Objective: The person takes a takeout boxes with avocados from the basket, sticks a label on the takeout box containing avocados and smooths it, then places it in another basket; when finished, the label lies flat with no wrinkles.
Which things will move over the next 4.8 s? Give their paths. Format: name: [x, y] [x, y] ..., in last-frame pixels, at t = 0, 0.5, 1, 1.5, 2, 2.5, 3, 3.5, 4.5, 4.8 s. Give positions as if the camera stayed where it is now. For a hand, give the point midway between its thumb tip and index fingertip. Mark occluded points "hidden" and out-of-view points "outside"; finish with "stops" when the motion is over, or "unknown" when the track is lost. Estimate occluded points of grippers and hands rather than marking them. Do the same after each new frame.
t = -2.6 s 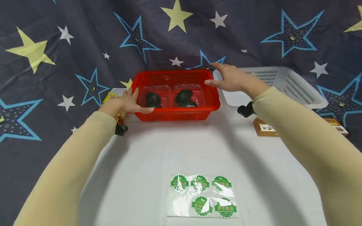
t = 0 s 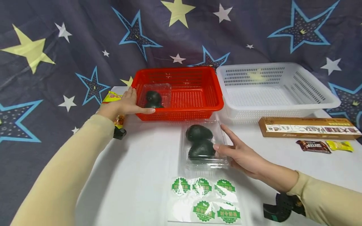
left hand: [148, 99] [148, 99] [148, 99] [169, 106] [199, 142] [198, 142] [196, 138] [191, 136] [188, 128] [188, 130]
right hand: [224, 136] [220, 133] [220, 134] [220, 135] [222, 135] [217, 120] [227, 125] [229, 129] stops

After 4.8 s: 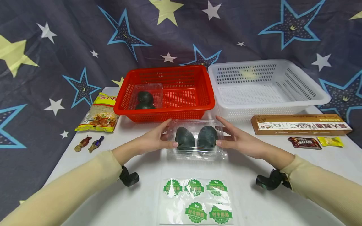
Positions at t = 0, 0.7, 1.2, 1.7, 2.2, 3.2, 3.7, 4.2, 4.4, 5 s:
round green label sticker: [173, 188] [173, 188] [173, 188] [173, 188] [173, 188] [172, 191] [184, 158] [197, 127] [194, 132] [194, 133]
left hand: [179, 131] [179, 133] [179, 133] [170, 165] [171, 176] unknown
right hand: [221, 129] [221, 129] [221, 129] [222, 133] [179, 185] [176, 191] [179, 183] [197, 125] [195, 129] [194, 133]

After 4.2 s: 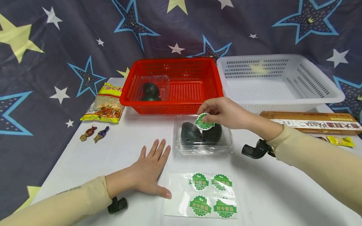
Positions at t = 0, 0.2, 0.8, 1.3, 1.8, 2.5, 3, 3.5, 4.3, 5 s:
round green label sticker: [205, 122] [202, 127] [202, 128] stops
right hand: [206, 120] [203, 125] [202, 128] [201, 129] [204, 130] [204, 139] [207, 139] [207, 141] [199, 137] [213, 143]

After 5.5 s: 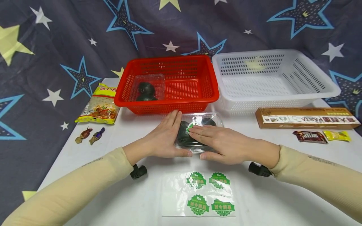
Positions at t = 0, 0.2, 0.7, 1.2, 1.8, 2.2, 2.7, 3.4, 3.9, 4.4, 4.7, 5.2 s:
right hand: [200, 146] [193, 144] [195, 145] [208, 148] [196, 141] [193, 140] [207, 147] [195, 148] [201, 138] [206, 143] [199, 146] [195, 136]

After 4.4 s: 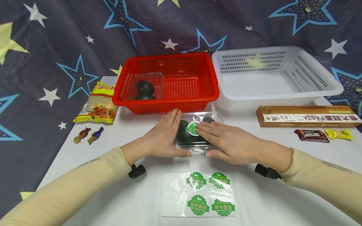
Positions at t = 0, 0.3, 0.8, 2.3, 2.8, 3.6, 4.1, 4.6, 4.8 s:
right hand: [206, 143] [199, 147] [195, 136] [201, 139] [199, 147] [202, 138] [190, 137] [199, 143] [208, 148]

